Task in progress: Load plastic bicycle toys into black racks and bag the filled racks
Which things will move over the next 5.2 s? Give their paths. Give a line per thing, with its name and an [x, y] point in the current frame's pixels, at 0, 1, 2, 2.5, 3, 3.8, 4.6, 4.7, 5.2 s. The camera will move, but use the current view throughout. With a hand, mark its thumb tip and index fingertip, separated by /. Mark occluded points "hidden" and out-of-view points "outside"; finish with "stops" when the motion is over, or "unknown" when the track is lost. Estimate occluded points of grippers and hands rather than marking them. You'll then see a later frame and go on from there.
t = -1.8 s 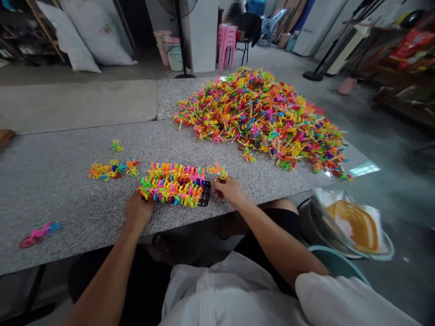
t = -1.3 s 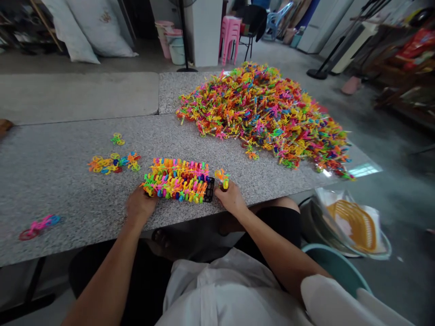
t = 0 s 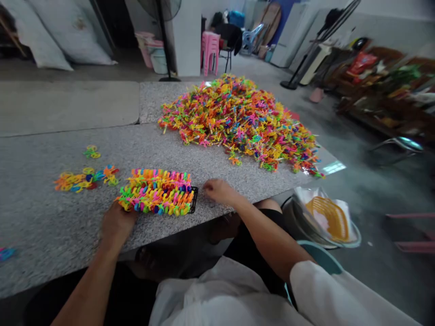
plastic bicycle toy: [235, 160] [211, 175] [194, 188] hidden hidden hidden hidden hidden hidden
plastic bicycle toy: hidden hidden hidden [230, 148] [209, 171] [210, 185] [206, 196] [204, 197] hidden
right hand: [209, 188]/[205, 186] [206, 185]/[206, 187] [194, 191]/[191, 191] [230, 154]/[230, 149] [214, 167]/[207, 163] [209, 191]/[211, 193] [197, 206]/[197, 211] [196, 208]/[196, 214] [195, 211]/[195, 208]

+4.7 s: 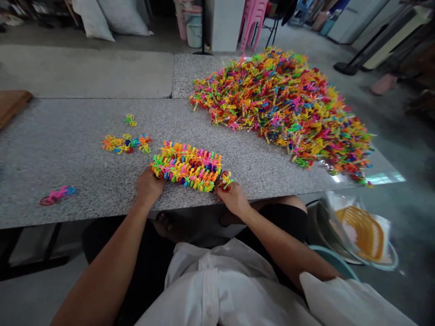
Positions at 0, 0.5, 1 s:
right hand: [217, 188]/[216, 194] [215, 191]/[215, 188] [268, 139]/[269, 139]

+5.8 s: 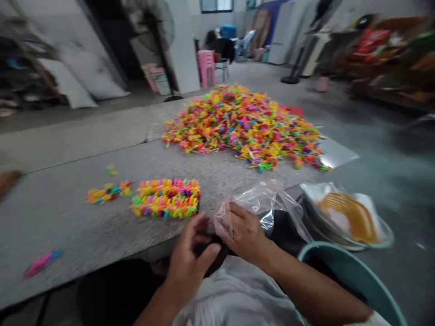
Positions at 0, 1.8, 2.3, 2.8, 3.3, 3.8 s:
black rack filled with colorful toys: [167, 198] [167, 198] [167, 198] [167, 198] [167, 198] [165, 247]
clear plastic bag: [262, 210] [185, 171] [161, 141] [143, 163] [133, 184] [146, 200]
left hand: [216, 239]/[208, 216] [148, 203]/[148, 194] [97, 173]/[114, 175] [116, 189]/[118, 185] [135, 227]/[139, 224] [140, 237]/[144, 236]

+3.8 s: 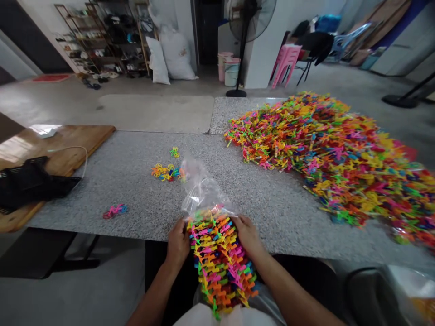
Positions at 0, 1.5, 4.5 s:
black rack filled with colorful toys: [221, 261] [225, 265] [261, 260]
clear plastic bag: [204, 195] [216, 207] [236, 197]
left hand: [190, 226]/[191, 226] [190, 229]/[190, 226] [213, 253]/[212, 254]
right hand: [230, 215]/[224, 220] [240, 226]/[242, 238] [343, 279]/[344, 293]

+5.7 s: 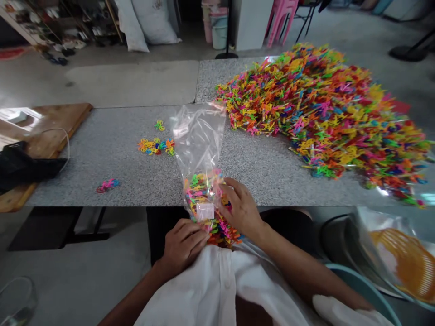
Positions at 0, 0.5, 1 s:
black rack filled with colorful toys: [211, 210] [215, 209] [221, 211]
clear plastic bag: [200, 158] [202, 176] [221, 186]
left hand: [205, 233]/[207, 235] [189, 219]/[193, 220] [198, 252]/[199, 253]
right hand: [220, 200]/[218, 187] [239, 198]/[236, 197] [251, 232]/[244, 229]

